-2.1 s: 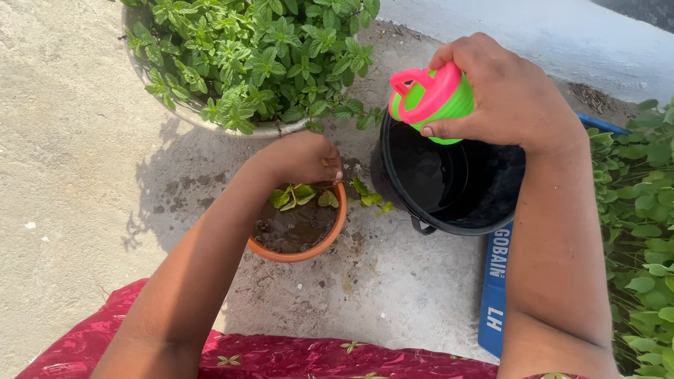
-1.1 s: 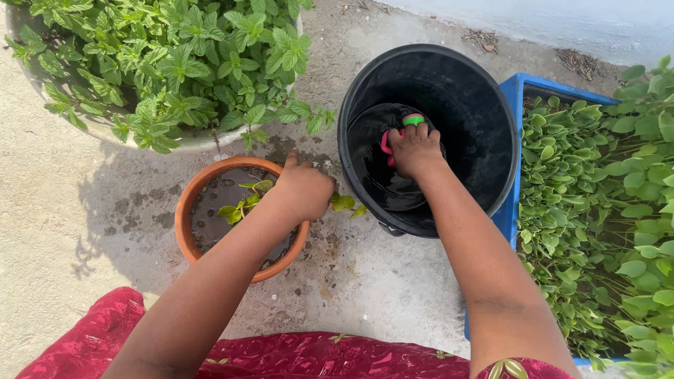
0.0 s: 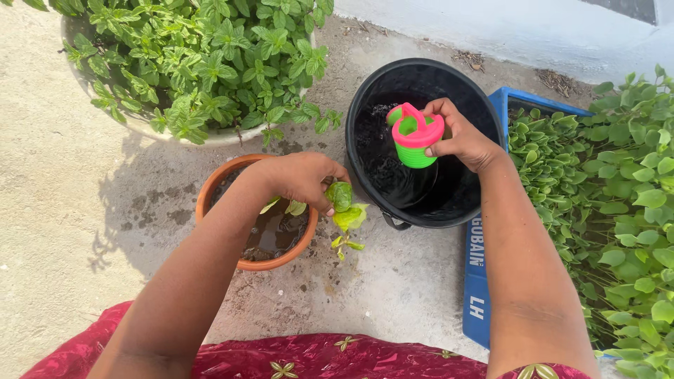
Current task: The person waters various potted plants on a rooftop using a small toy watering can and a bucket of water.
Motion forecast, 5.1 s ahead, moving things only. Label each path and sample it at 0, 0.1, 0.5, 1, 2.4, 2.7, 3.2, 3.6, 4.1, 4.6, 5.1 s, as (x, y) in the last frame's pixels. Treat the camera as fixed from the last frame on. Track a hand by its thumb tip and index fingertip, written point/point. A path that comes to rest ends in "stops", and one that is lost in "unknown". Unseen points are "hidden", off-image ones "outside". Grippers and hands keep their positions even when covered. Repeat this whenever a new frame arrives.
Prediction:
green and pink toy watering can: (417, 138) (428, 132) (457, 116) (429, 131) (341, 164) (339, 159) (330, 154) (319, 164) (309, 171) (300, 169) (291, 165)
small leafy vine cutting: (341, 211) (337, 208) (293, 198) (284, 203) (271, 196) (272, 194) (263, 199) (259, 202) (255, 197) (251, 199) (251, 201)
left hand: (326, 217)/(340, 196) (323, 216)/(332, 197) (325, 158)/(316, 178) (297, 173)/(317, 180) (283, 173)/(301, 159) (280, 172)/(299, 163) (277, 181)/(301, 161) (277, 185)/(290, 172) (289, 186)/(301, 174) (289, 164)/(301, 163) (286, 151)/(295, 155)
right hand: (429, 155)/(426, 114) (445, 147)/(440, 106) (492, 133)/(468, 83) (481, 142)/(425, 96) (403, 173)/(333, 136) (394, 174)/(330, 129) (377, 175)/(317, 114) (364, 183)/(300, 123) (348, 190)/(285, 129) (329, 183)/(275, 116) (297, 149)/(269, 115)

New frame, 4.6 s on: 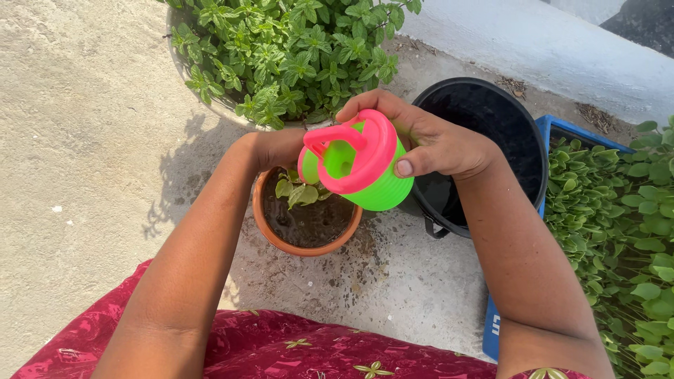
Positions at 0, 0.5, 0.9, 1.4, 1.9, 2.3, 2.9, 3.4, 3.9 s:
green and pink toy watering can: (364, 164) (352, 161) (355, 129) (370, 118) (443, 78) (472, 90) (450, 152) (438, 181) (428, 177)
small leafy vine cutting: (299, 189) (299, 192) (307, 188) (311, 182) (319, 182) (324, 180) (342, 175) (346, 176) (335, 188)
left hand: (333, 163)/(343, 164) (334, 151)/(338, 156) (332, 147)/(341, 153) (339, 139)/(346, 146) (347, 153)/(353, 138) (364, 141)/(357, 137) (392, 128)/(396, 122) (395, 128)/(400, 122) (400, 155)/(397, 141)
right hand: (395, 178)/(345, 114) (367, 145)/(335, 114) (390, 102)/(334, 93) (412, 92)/(349, 86) (497, 67)/(437, 48) (507, 80)/(471, 55) (445, 162)/(458, 129) (434, 195)/(440, 159) (428, 195)/(431, 161)

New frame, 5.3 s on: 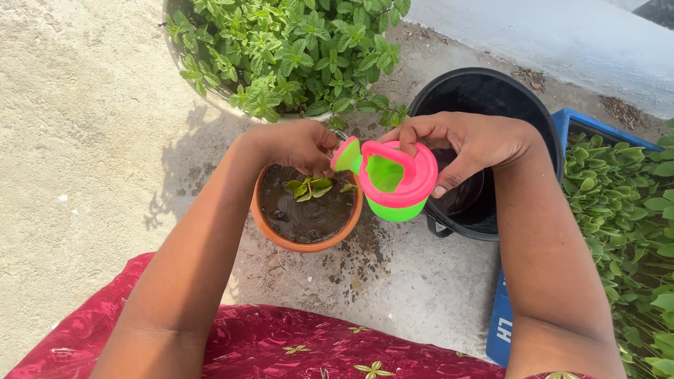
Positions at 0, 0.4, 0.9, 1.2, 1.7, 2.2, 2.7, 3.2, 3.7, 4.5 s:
green and pink toy watering can: (397, 180) (378, 195) (409, 202) (430, 201) (446, 203) (451, 203) (446, 201) (435, 196) (422, 171) (463, 157)
left hand: (328, 172)/(339, 169) (325, 176)/(332, 172) (332, 174)/(338, 169) (327, 176)/(335, 177) (331, 175)/(335, 175) (333, 176)/(335, 177) (334, 175)/(332, 177) (333, 175)/(332, 177) (344, 154)/(347, 153) (367, 204)/(357, 185)
right hand: (440, 196)/(419, 163) (421, 210)/(394, 178) (459, 216)/(419, 182) (485, 211)/(438, 174) (505, 210)/(453, 177) (511, 207)/(455, 174) (502, 201)/(445, 172) (489, 191)/(433, 164) (475, 186)/(445, 144) (501, 167)/(481, 125)

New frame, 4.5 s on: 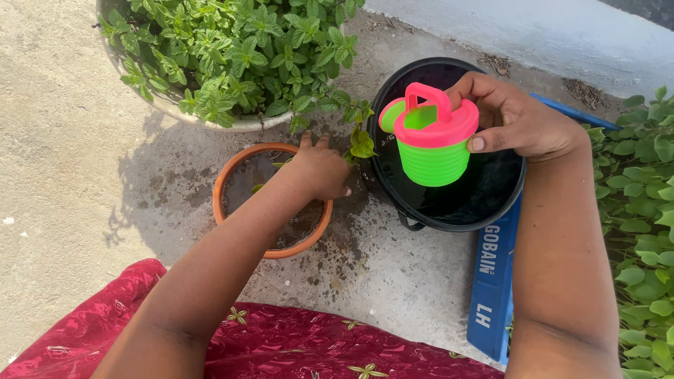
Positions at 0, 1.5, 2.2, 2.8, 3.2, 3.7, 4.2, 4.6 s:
green and pink toy watering can: (434, 140) (410, 155) (407, 153) (408, 155) (416, 152) (427, 151) (383, 77) (373, 37)
left hand: (346, 195)/(334, 176) (366, 181)/(355, 179) (372, 173)/(366, 169) (372, 174)/(380, 154) (372, 169)/(383, 147) (408, 120)/(404, 52) (335, 34)/(332, 9) (302, 5)/outside
right hand: (470, 148)/(449, 106) (409, 174)/(411, 143) (404, 181)/(409, 149) (413, 182)/(412, 157) (427, 181)/(430, 158) (463, 179)/(446, 143) (401, 124)/(419, 25) (351, 70)/outside

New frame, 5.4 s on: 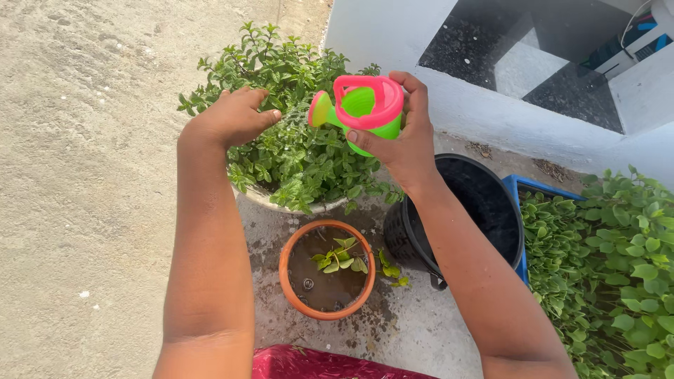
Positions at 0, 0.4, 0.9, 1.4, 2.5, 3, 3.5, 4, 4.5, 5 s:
green and pink toy watering can: (370, 115) (358, 45) (414, 40) (433, 73) (439, 46) (416, 86) (416, 90) (406, 60) (343, 87) (397, 128)
left hand: (279, 116)/(262, 89) (264, 105)/(246, 80) (259, 107)/(241, 82) (277, 119)/(265, 85) (273, 130)/(260, 95) (289, 130)/(276, 93) (289, 134)/(279, 96) (292, 138)/(280, 101) (290, 140)/(281, 101) (306, 145)/(296, 94)
right hand: (349, 133)/(391, 76) (332, 64)/(382, 6) (389, 58)/(433, 8) (405, 91)/(455, 25) (409, 57)/(448, 15) (388, 109)/(428, 37) (392, 116)/(423, 38) (388, 101)/(409, 33) (350, 111)/(319, 89) (385, 144)/(423, 101)

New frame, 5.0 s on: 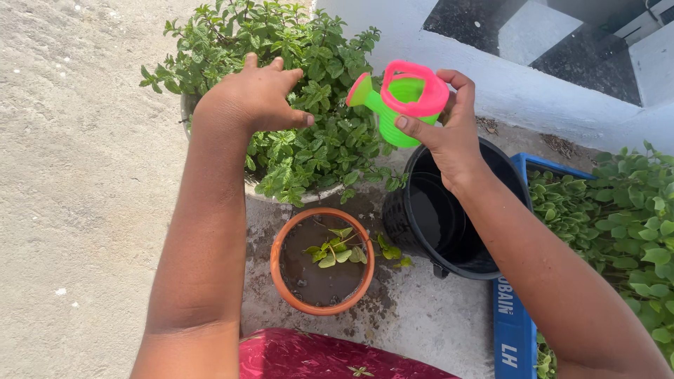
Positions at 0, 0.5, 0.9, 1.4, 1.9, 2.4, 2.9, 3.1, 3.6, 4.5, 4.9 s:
green and pink toy watering can: (410, 105) (484, 187) (453, 198) (435, 217) (437, 217) (436, 212) (459, 196) (495, 184) (481, 182) (446, 158) (425, 156)
left hand: (311, 124)/(298, 68) (420, 208)/(430, 162) (437, 248)/(441, 198) (431, 268)/(438, 204) (432, 267)/(444, 199) (433, 269)/(449, 194) (426, 260)/(443, 184) (466, 239)/(460, 164) (455, 154)/(431, 121) (423, 108)/(421, 91) (326, 118)/(320, 90)
right hand: (397, 123)/(438, 75) (484, 184)/(500, 166) (449, 221)/(459, 190) (443, 230)/(432, 207) (443, 238)/(434, 216) (438, 230)/(439, 211) (452, 213)/(467, 195) (478, 201)/(508, 180) (483, 211)/(517, 166) (425, 193)/(486, 140) (412, 181)/(458, 122)

